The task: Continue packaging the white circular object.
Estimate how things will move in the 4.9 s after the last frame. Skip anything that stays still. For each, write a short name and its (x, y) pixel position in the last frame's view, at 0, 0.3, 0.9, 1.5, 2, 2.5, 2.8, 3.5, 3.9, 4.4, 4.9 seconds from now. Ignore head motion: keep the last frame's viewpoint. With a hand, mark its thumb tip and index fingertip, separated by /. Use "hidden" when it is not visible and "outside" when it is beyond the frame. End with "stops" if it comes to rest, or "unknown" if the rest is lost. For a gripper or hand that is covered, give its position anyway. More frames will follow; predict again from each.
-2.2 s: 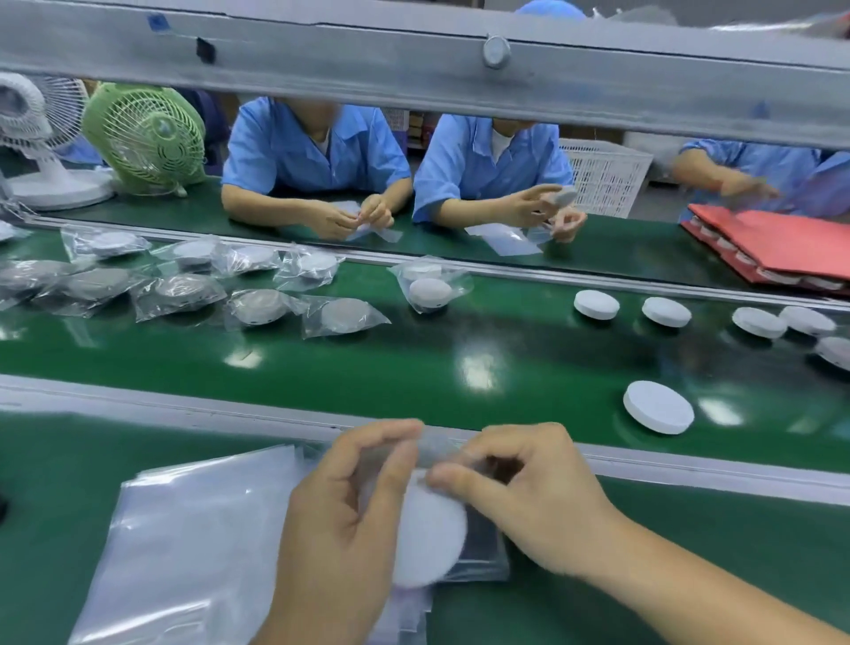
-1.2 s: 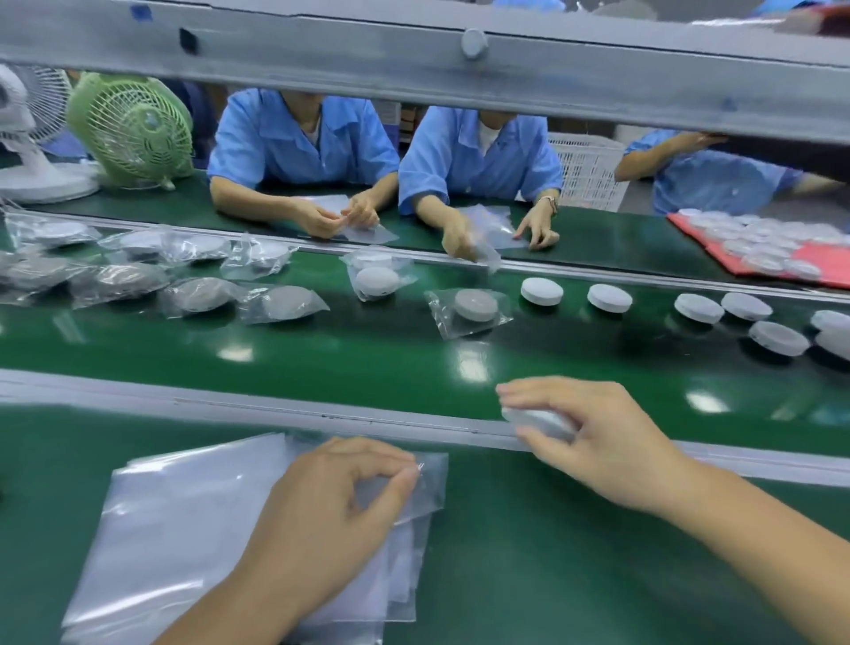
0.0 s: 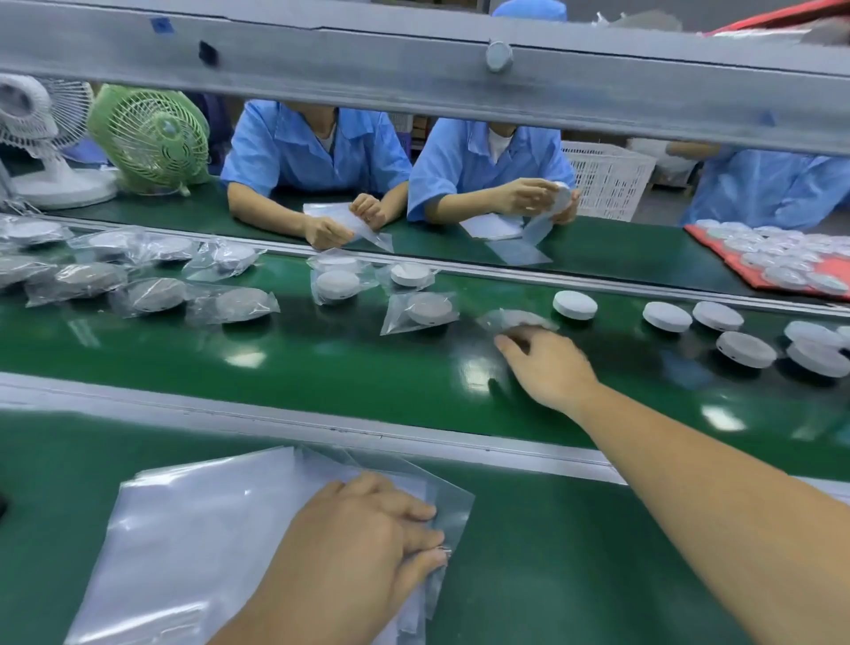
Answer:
white round disc: (518, 326) (321, 323) stops
white round disc: hidden hidden outside (699, 436) (561, 430) (432, 561) (463, 352) (422, 341) stops
white round disc: (745, 350) (745, 350) (745, 350) (745, 350) (745, 350) (745, 350) (745, 350) (582, 328) (456, 511) (448, 533) (529, 338)
white round disc: (818, 359) (818, 359) (818, 359) (818, 359) (818, 359) (818, 359) (818, 359) (818, 359) (818, 359) (818, 359) (632, 340)
clear plastic bag: (515, 323) (316, 329) stops
clear plastic bag: (418, 519) (418, 519) (418, 519) (418, 519) (408, 515) (438, 527) (464, 347) (446, 335) stops
clear plastic bag: hidden hidden hidden hidden hidden hidden hidden (387, 507) (381, 528) (438, 545) (517, 339)
left hand: (457, 595)/(452, 575) (446, 558)/(450, 557) (453, 570)/(453, 560) (453, 559)/(454, 550) (429, 506)/(435, 506) (438, 489)/(440, 476) (422, 485)/(407, 456) (434, 552)/(436, 559) (411, 474)/(421, 468) (490, 579)/(480, 473) (442, 552)/(446, 529)
right hand: (501, 340)/(500, 340) (699, 394)/(739, 398) (533, 379)/(552, 351) unknown

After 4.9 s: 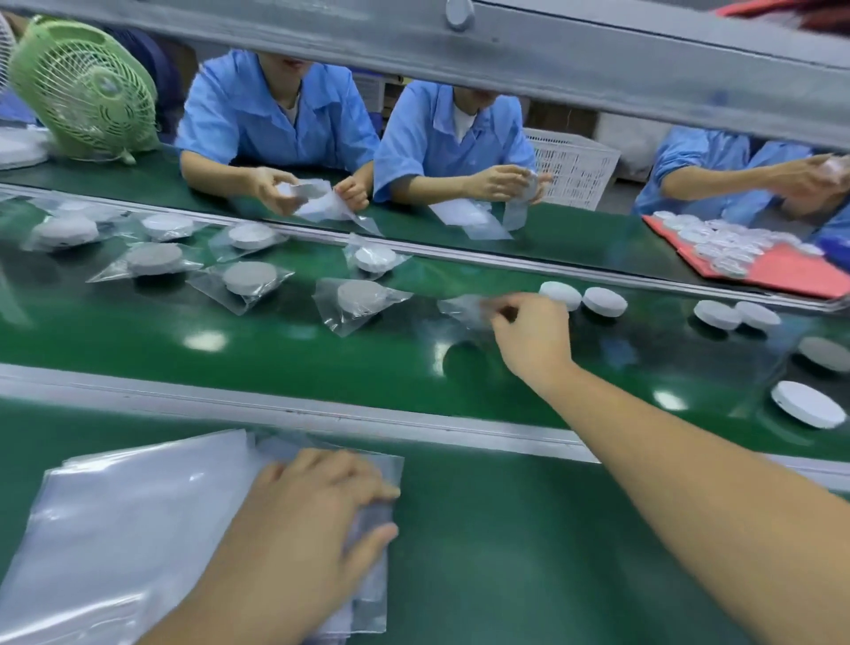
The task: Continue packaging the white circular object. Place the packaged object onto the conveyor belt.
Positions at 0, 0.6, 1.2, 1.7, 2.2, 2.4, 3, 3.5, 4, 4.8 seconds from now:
white round disc: (489, 314) (422, 309) stops
white round disc: (565, 319) (521, 314) hidden (475, 307) (353, 285) stops
white round disc: (807, 404) (807, 404) (807, 404) (807, 404) (715, 386) (600, 385) (395, 473) (358, 458) (369, 467) (475, 303)
clear plastic bag: (475, 314) (423, 315) stops
clear plastic bag: (359, 499) (345, 487) (382, 531) (475, 305) (413, 283) stops
clear plastic bag: hidden hidden hidden (355, 493) (357, 489) (354, 499) (360, 518) (365, 575) (377, 592) (470, 300)
left hand: (399, 530)/(404, 507) (385, 484)/(402, 488) (407, 481)/(412, 443) (392, 553)/(393, 537) (397, 542)/(398, 539) (393, 504)/(399, 507) (407, 471)/(399, 430) (411, 459)/(368, 397) (432, 538)/(380, 405) (423, 586)/(417, 560)
right hand: (494, 314)/(479, 304) (530, 332)/(530, 330) (407, 502)/(396, 482) (483, 333)/(468, 327) (693, 386)/(716, 381) (589, 392)/(585, 368) (387, 502)/(394, 424) (400, 459)/(403, 402) (428, 473)/(425, 490) (491, 330)/(481, 310)

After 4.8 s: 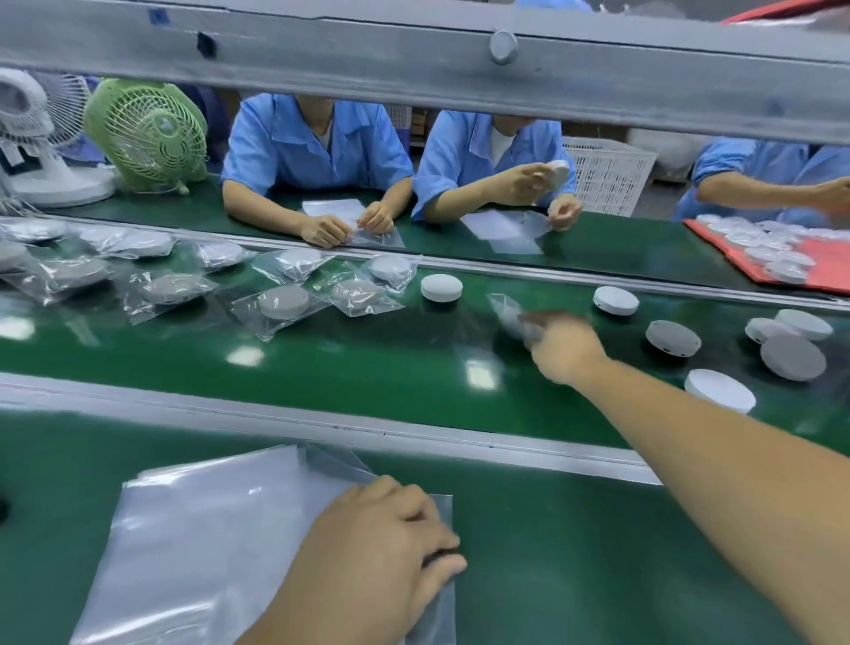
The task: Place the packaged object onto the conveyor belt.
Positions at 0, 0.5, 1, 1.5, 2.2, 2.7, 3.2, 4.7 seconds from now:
white round disc: (525, 326) (483, 326) stops
white round disc: (720, 391) (699, 378) (487, 567) (513, 342) (477, 329) stops
white round disc: (673, 339) (673, 339) (673, 339) (673, 339) (521, 380) (429, 538) (567, 324) (445, 311)
white round disc: hidden hidden (768, 422) (768, 422) (768, 422) (768, 422) (768, 422) (439, 561)
clear plastic bag: (515, 321) (482, 325) stops
clear plastic bag: (405, 539) (416, 538) (468, 574) (502, 341) (471, 328) stops
clear plastic bag: hidden hidden hidden (382, 511) (399, 497) (426, 512) (556, 316) (444, 314)
clear plastic bag: hidden hidden hidden hidden hidden hidden (408, 517) (438, 541)
left hand: (473, 608)/(466, 581) (460, 561)/(457, 562) (520, 583)/(516, 511) (430, 534)/(428, 512) (420, 479)/(429, 486) (419, 466)/(425, 441) (457, 565)/(455, 571) (432, 470)/(428, 445)
right hand: (530, 344)/(519, 324) (671, 381)/(682, 356) (497, 567)/(505, 528) (513, 348)/(501, 335) (536, 401)/(553, 374) (445, 530)/(426, 493) (565, 334)/(560, 345) (436, 553)/(422, 509)

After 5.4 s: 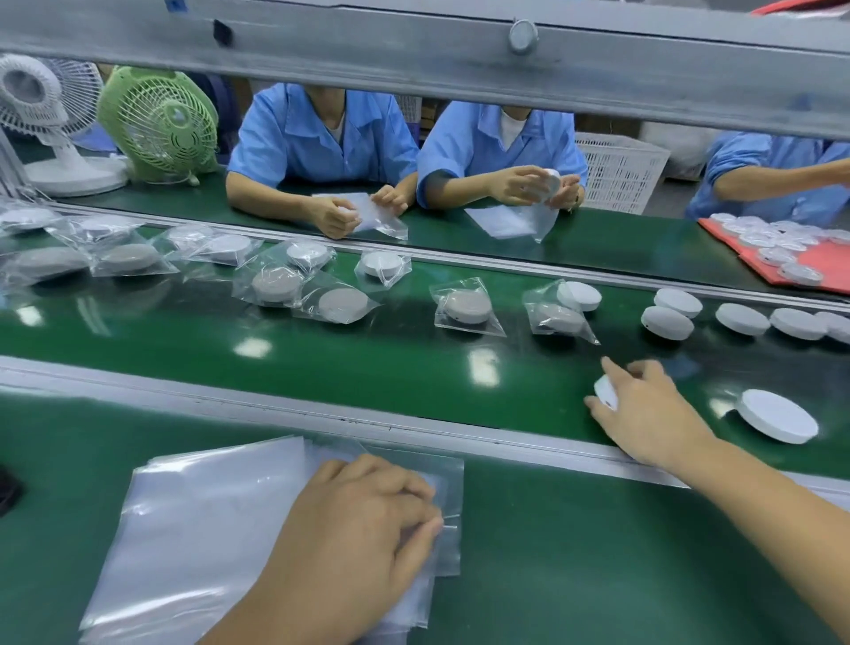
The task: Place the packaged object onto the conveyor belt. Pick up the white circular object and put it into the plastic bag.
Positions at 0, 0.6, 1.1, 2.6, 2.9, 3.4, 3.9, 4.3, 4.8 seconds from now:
white round disc: (614, 391) (465, 503) (571, 318) (503, 314) stops
white round disc: (777, 416) (777, 416) (777, 416) (527, 349) (542, 334) stops
white round disc: hidden hidden hidden (824, 418) (824, 418) (764, 386) (433, 540) (550, 345) (510, 331)
clear plastic bag: (412, 505) (470, 507) (564, 316) (493, 320) stops
clear plastic bag: hidden hidden (409, 508) (528, 349) (545, 339) stops
clear plastic bag: hidden hidden hidden (401, 519) (401, 512) (408, 519) (437, 528) (539, 338) (510, 332)
clear plastic bag: hidden hidden hidden hidden hidden hidden hidden (391, 523) (399, 498)
left hand: (442, 529)/(441, 536) (491, 525)/(460, 440) (449, 580)/(443, 558) (437, 528)/(431, 497) (433, 527)/(434, 534) (427, 489)/(434, 493) (458, 499)/(449, 434) (444, 547)/(439, 499) (431, 519)/(436, 528)
right hand: (585, 396)/(609, 358) (496, 502)/(478, 456) (595, 329)/(566, 316) (550, 343)/(534, 334) (594, 332)/(596, 329) (764, 409)/(754, 361) (461, 474)/(451, 453) (563, 339)/(551, 331) (701, 378)/(727, 372)

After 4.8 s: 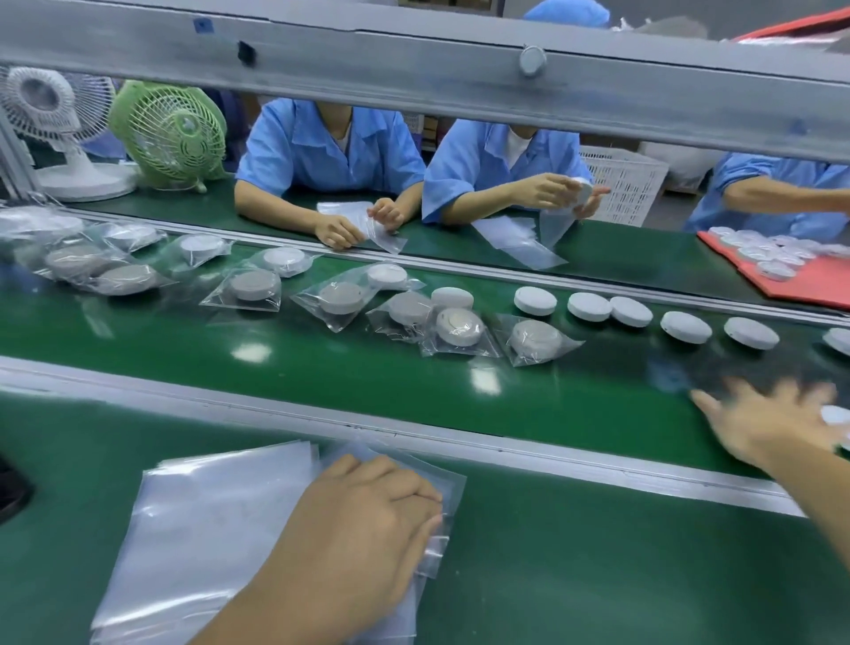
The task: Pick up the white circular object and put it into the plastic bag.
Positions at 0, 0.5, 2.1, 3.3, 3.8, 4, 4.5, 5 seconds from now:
white round disc: (835, 423) (709, 381) (318, 287) stops
white round disc: hidden hidden hidden outside outside (805, 437) (529, 434) (457, 477)
clear plastic bag: (405, 503) (407, 504) (311, 288) stops
clear plastic bag: hidden hidden (417, 501) (424, 502) (424, 503) (409, 501) (401, 481) (445, 483)
left hand: (437, 524)/(441, 533) (430, 485)/(432, 492) (447, 536)/(446, 542) (460, 562)/(454, 548) (456, 549)/(452, 545) (447, 537)/(446, 544) (413, 462)/(420, 468) (468, 517)/(458, 427)
right hand: (702, 390)/(727, 383) (733, 401)/(711, 360) (703, 390)/(742, 379) (518, 375)/(533, 350) (764, 419)/(805, 413) unknown

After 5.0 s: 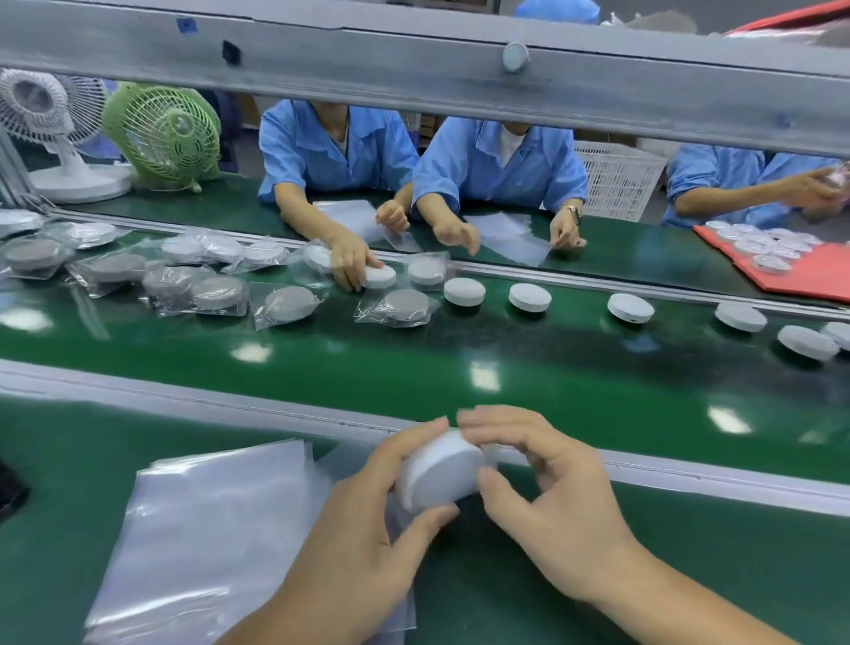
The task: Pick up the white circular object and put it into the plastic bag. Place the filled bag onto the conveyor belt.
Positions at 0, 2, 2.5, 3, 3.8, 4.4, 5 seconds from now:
white round disc: (441, 472) (377, 302) stops
white round disc: hidden hidden (439, 479) (523, 307) (462, 317) stops
clear plastic bag: (432, 479) (381, 304) stops
clear plastic bag: hidden (397, 493) (431, 485) (512, 305) (462, 319) stops
left hand: (458, 512)/(446, 424) (430, 519)/(428, 522) (476, 551)/(462, 452) (461, 556)/(465, 536) (460, 555)/(460, 541) (462, 557)/(459, 551) (463, 555)/(458, 553)

